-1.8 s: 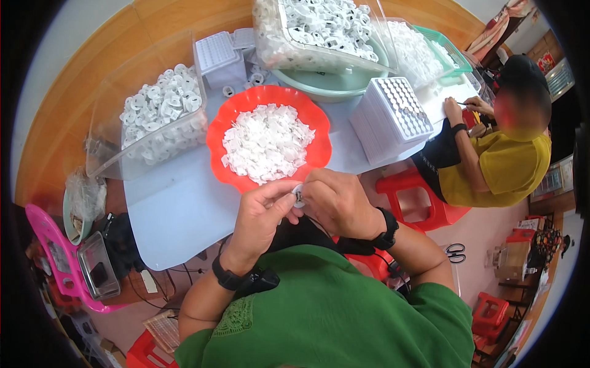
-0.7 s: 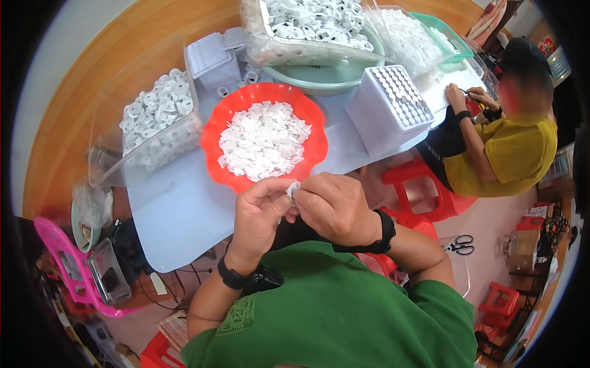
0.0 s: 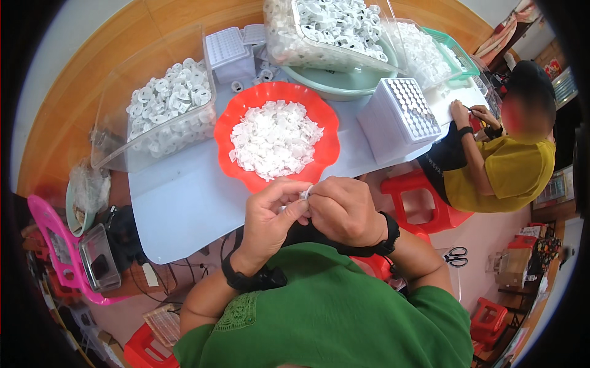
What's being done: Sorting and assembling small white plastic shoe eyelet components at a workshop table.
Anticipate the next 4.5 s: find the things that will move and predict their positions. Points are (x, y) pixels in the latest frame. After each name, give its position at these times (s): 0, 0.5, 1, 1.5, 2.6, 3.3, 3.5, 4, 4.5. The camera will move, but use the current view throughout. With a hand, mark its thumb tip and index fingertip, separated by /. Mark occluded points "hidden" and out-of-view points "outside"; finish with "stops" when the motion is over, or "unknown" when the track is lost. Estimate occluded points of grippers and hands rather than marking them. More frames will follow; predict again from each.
round white plastic housing: (307, 193) (249, 156) (254, 133) (280, 142) (284, 163) (287, 174) (291, 178) stops
small translucent plastic cover: hidden hidden hidden (308, 135) (299, 160) hidden hidden hidden hidden
left hand: (307, 202)/(310, 187) (240, 157)/(247, 141) (248, 137)/(252, 123) (272, 146)/(276, 128) (267, 166)/(281, 153) (275, 175)/(287, 158) (279, 176)/(290, 160) stops
right hand: (316, 205)/(319, 200) (304, 139)/(300, 135) (284, 131)/(283, 129) (313, 139)/(314, 138) (310, 162)/(306, 154) (307, 178)/(293, 169) (308, 178)/(289, 167) (306, 172)/(303, 167) (305, 173)/(302, 169)

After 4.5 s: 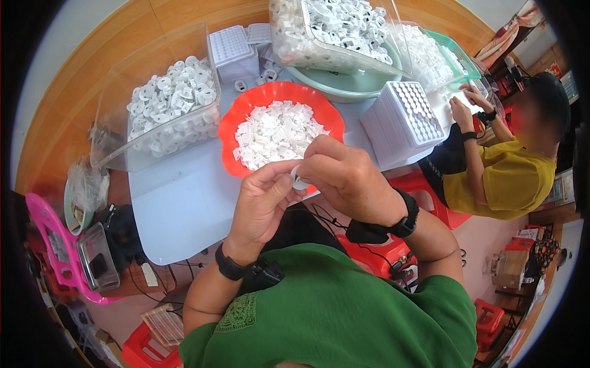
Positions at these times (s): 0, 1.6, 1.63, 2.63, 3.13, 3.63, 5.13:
round white plastic housing: (300, 178) (282, 180) (272, 174) hidden hidden hidden hidden
round white plastic housing: hidden hidden hidden hidden hidden (331, 27) (273, 157)
left hand: (287, 176)/(300, 161) (274, 178)/(280, 160) (264, 172)/(271, 156) (168, 131)/(182, 118) (197, 150)/(213, 139) (203, 166)/(218, 155) (264, 162)/(271, 141)
right hand: (311, 176)/(309, 172) (305, 184)/(309, 178) (305, 182)/(309, 176) (332, 37)/(330, 32) (343, 37)/(341, 31) (331, 37)/(323, 30) (280, 158)/(268, 146)

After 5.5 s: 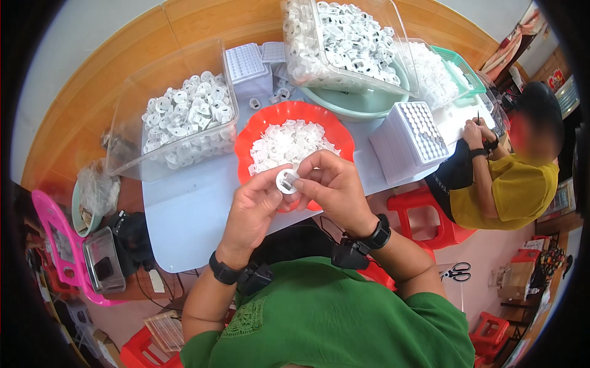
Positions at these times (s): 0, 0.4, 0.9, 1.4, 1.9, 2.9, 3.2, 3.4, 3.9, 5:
round white plastic housing: (288, 181) (283, 189) (300, 189) (302, 189) (312, 199) (324, 218) (313, 211) (314, 209) (312, 207) (325, 214)
left hand: (279, 189)/(289, 169) (274, 189)/(287, 179) (290, 190)/(301, 179) (291, 189)/(303, 179) (302, 199)/(313, 187) (319, 221)/(327, 206) (305, 212)/(313, 200) (305, 210)/(314, 197) (302, 209)/(312, 197) (320, 219)/(327, 204)
right hand: (296, 183)/(299, 178) (313, 198)/(315, 190) (431, 140)/(429, 137) (421, 134)/(421, 132) (381, 185)/(387, 182) (335, 217)/(341, 212) (418, 154)/(418, 150) (435, 134)/(432, 133) (432, 138)/(429, 138) (337, 218)/(338, 213)

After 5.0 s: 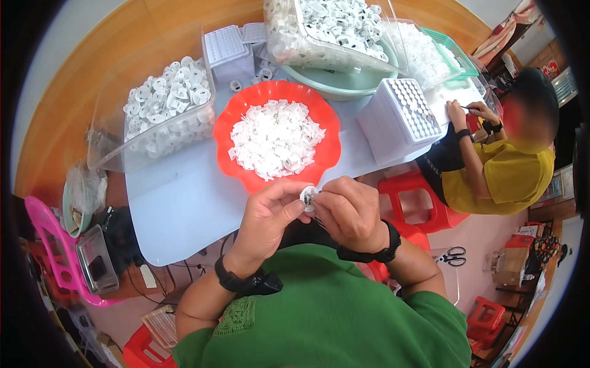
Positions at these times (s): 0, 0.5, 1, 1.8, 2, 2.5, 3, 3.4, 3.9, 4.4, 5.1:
round white plastic housing: (309, 198) (309, 203) (304, 200) (298, 197) (294, 195) (295, 190) (302, 192) (261, 184) (231, 179) stops
left hand: (303, 203)/(311, 188) (305, 210)/(313, 192) (300, 204)/(308, 189) (288, 199)/(298, 184) (285, 197)/(293, 183) (298, 201)/(298, 182) (304, 203)/(303, 185) (255, 187)/(260, 173) (217, 180)/(228, 165) (214, 183)/(225, 169) (217, 187)/(228, 174)
right hand: (322, 202)/(322, 197) (317, 206)/(321, 202) (314, 203)/(320, 198) (305, 198)/(312, 193) (302, 196)/(310, 188) (306, 202)/(306, 193) (310, 201)/(310, 192) (311, 171)/(312, 162) (300, 158)/(299, 154) (272, 160)/(271, 156) (269, 156)/(264, 155)

